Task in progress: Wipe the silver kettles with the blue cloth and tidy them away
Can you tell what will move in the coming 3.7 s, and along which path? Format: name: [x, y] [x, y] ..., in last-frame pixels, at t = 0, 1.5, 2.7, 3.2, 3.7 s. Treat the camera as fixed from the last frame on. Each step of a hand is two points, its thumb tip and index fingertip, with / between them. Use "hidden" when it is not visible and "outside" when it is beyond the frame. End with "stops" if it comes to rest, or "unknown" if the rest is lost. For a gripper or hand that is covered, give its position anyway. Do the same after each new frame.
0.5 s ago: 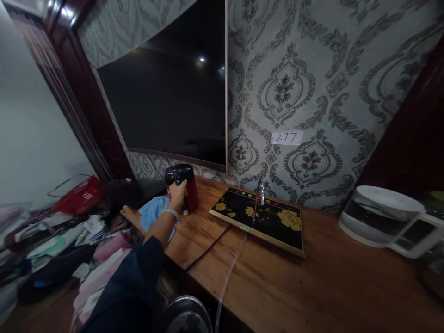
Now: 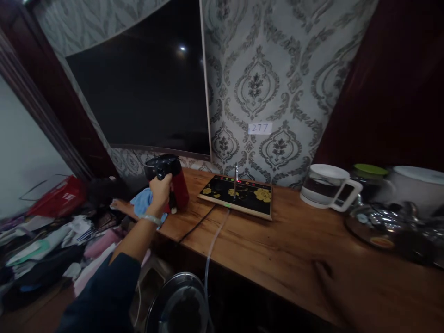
round black kettle lid: hidden [257, 205] [259, 198] [316, 200] [356, 274]
right hand: [317, 261]/[313, 262] [320, 261]/[313, 262] [277, 191]/[282, 192] [349, 205]/[345, 197] [409, 324]/[403, 316]

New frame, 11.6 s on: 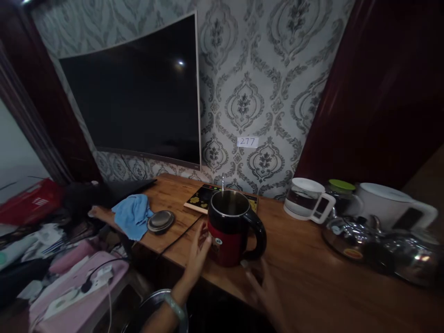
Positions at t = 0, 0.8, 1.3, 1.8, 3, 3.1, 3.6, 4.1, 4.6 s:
left hand: [208, 237]/[204, 223] [223, 250]/[206, 231] [227, 250]/[208, 230] [225, 250]/[208, 230] [222, 255]/[206, 239] [221, 255]/[205, 239] [225, 253]/[203, 233] stops
right hand: [249, 271]/[251, 253] [244, 253]/[240, 243] [246, 254]/[242, 243] [245, 255]/[242, 246] [246, 255]/[241, 247] [246, 254]/[241, 246] [245, 254]/[240, 246] stops

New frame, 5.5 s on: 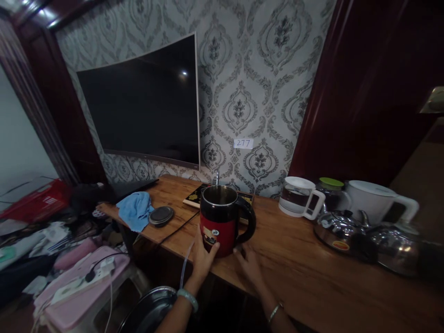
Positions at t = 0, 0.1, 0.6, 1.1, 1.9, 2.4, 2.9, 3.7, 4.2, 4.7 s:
right hand: [234, 246]/[232, 243] [233, 246]/[232, 244] [233, 247]/[232, 242] [233, 247]/[231, 244] [234, 250]/[232, 245] [233, 250]/[231, 243] [233, 250]/[231, 242] [233, 250]/[232, 242] [235, 255]/[234, 251] [236, 256]/[236, 254]

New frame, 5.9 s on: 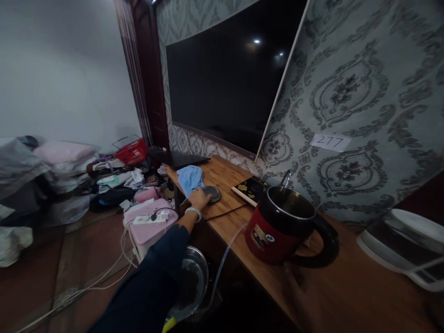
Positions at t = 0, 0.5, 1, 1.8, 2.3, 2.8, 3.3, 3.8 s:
round black kettle lid: [211, 194] [212, 192] [214, 193] [218, 193] [223, 203] [224, 205] [220, 204] [221, 204]

